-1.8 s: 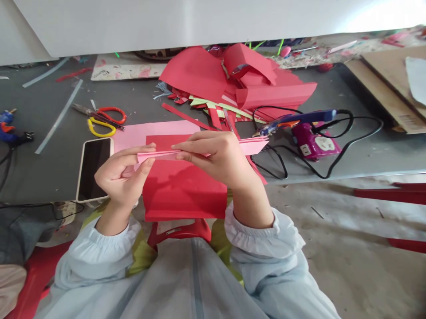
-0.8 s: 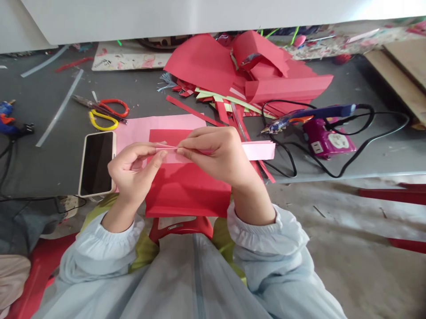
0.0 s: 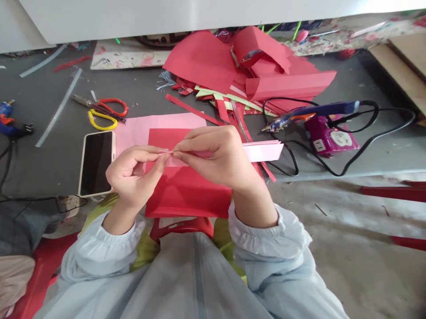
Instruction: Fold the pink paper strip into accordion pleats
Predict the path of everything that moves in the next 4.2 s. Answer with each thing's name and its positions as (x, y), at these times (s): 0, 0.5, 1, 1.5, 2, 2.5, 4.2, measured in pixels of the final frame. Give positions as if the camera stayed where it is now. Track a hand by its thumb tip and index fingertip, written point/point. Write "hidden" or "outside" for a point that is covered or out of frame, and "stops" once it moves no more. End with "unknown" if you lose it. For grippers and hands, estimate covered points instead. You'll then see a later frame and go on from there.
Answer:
pleated pink paper strip: (213, 156) (212, 157) (211, 158) (211, 160) (208, 159) (193, 156) (161, 151)
left hand: (172, 160)/(164, 159) (179, 162)/(171, 155) (162, 155)/(166, 157) (175, 159)/(169, 159) (157, 148)/(153, 154) (131, 145)/(124, 147) unknown
right hand: (177, 153)/(175, 166) (178, 154)/(177, 166) (177, 157)/(178, 169) (180, 155)/(180, 166) (190, 151)/(194, 161) (206, 150)/(210, 159) (230, 147)/(229, 153)

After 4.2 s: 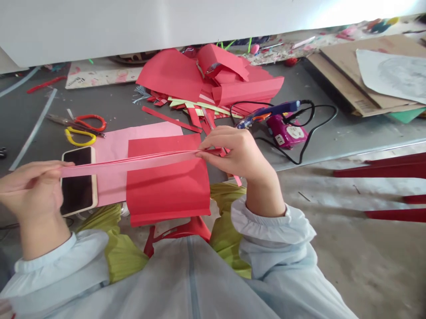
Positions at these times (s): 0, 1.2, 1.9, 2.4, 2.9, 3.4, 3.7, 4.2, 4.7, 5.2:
pleated pink paper strip: (136, 163) (167, 159) (185, 156) (186, 155) (175, 158) (169, 163) (154, 171) (148, 178) stops
right hand: (198, 153)/(200, 158) (167, 155)/(165, 161) (168, 164)/(165, 170) (166, 168)/(164, 172) (137, 178)/(126, 173) (140, 174)/(126, 175) (138, 183)/(118, 186) (133, 203)/(119, 195) (136, 201)/(116, 192) (133, 195)/(128, 186)

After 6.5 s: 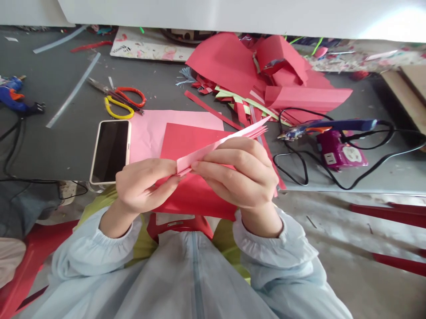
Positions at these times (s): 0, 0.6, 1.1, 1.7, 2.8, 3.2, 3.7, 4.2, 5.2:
pleated pink paper strip: (221, 144) (224, 143) (221, 147) (231, 143) (240, 155) (240, 156) (236, 158) (234, 159) (211, 144)
left hand: (175, 173)/(183, 175) (181, 170)/(180, 171) (178, 177)/(177, 160) (189, 178)/(167, 151) (183, 153)/(178, 146) (182, 153)/(178, 147) (187, 158)/(180, 144) (188, 158)/(181, 139) (209, 156)/(195, 163)
right hand: (200, 166)/(193, 170) (199, 165)/(190, 169) (196, 167)/(189, 171) (194, 166)/(189, 170) (200, 146)/(205, 154) (199, 147)/(204, 154) (201, 150)/(205, 159) (198, 157)/(209, 163) (212, 150)/(220, 158)

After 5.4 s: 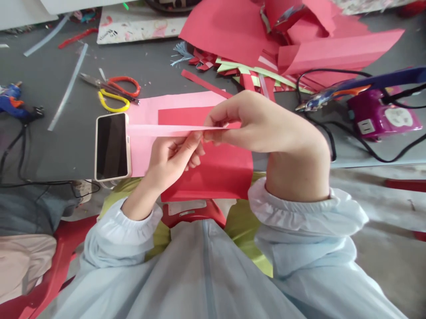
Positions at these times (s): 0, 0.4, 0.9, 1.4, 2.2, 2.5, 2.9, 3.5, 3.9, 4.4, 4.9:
pleated pink paper strip: (208, 131) (214, 135) (223, 137) (226, 138) (224, 133) (228, 148) (236, 150) (239, 149) (238, 152) (235, 156) (234, 157)
left hand: (203, 132)/(201, 155) (189, 134)/(190, 160) (163, 130)/(171, 159) (157, 138)/(170, 158) (144, 145)/(162, 137) (164, 168)/(180, 158) (177, 173)/(184, 166) (170, 178)/(189, 165) (166, 167)/(171, 162) (166, 159)/(178, 154) (182, 151)/(182, 147)
right hand: (209, 139)/(220, 146) (211, 140)/(226, 150) (216, 145)/(233, 149) (212, 146)/(235, 149) (212, 148)/(211, 139) (205, 169)/(191, 153) (191, 174)/(186, 170) (191, 169)/(187, 173) (191, 158)/(191, 174) (183, 158)/(187, 170) (186, 141)/(188, 154)

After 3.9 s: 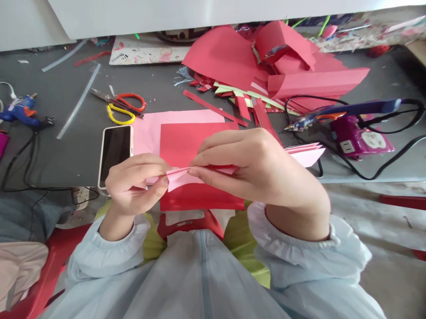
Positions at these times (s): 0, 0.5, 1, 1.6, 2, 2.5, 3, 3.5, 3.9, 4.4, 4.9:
pleated pink paper strip: (233, 168) (231, 171) (230, 172) (223, 174) (226, 172) (225, 170) (224, 170) (226, 174) (214, 162) (215, 155) (214, 158)
left hand: (170, 179)/(175, 174) (171, 171)/(182, 167) (185, 164)/(185, 161) (181, 161)/(180, 165) (176, 159)/(175, 150) (176, 158)/(173, 150) (177, 158)/(181, 155) (180, 157)/(180, 160) (168, 156)/(168, 156) (173, 162)/(177, 162) (174, 162)/(176, 166)
right hand: (193, 172)/(193, 185) (186, 171)/(188, 181) (188, 156)/(190, 167) (185, 160)/(189, 171) (183, 159)/(182, 165) (183, 160)/(188, 172) (181, 160)/(188, 171) (184, 160)/(188, 171) (188, 159)/(188, 165) (189, 161)/(189, 170) (187, 162)/(189, 174)

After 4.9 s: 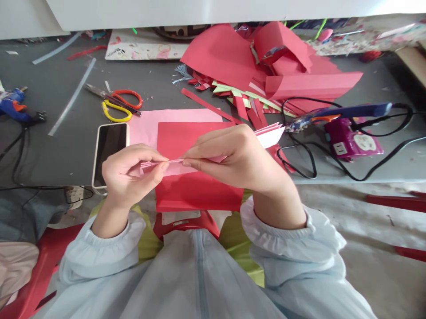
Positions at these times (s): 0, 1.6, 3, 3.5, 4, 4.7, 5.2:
left hand: (170, 162)/(173, 165) (172, 159)/(173, 162) (175, 181)/(181, 170) (186, 185)/(196, 166) (198, 181)/(206, 161) (196, 181)/(207, 161) (192, 185)/(199, 163)
right hand: (185, 162)/(186, 174) (192, 154)/(193, 163) (230, 165)/(217, 160) (238, 168)/(218, 160) (224, 178)/(212, 162) (248, 173)/(233, 157) (216, 176)/(203, 162)

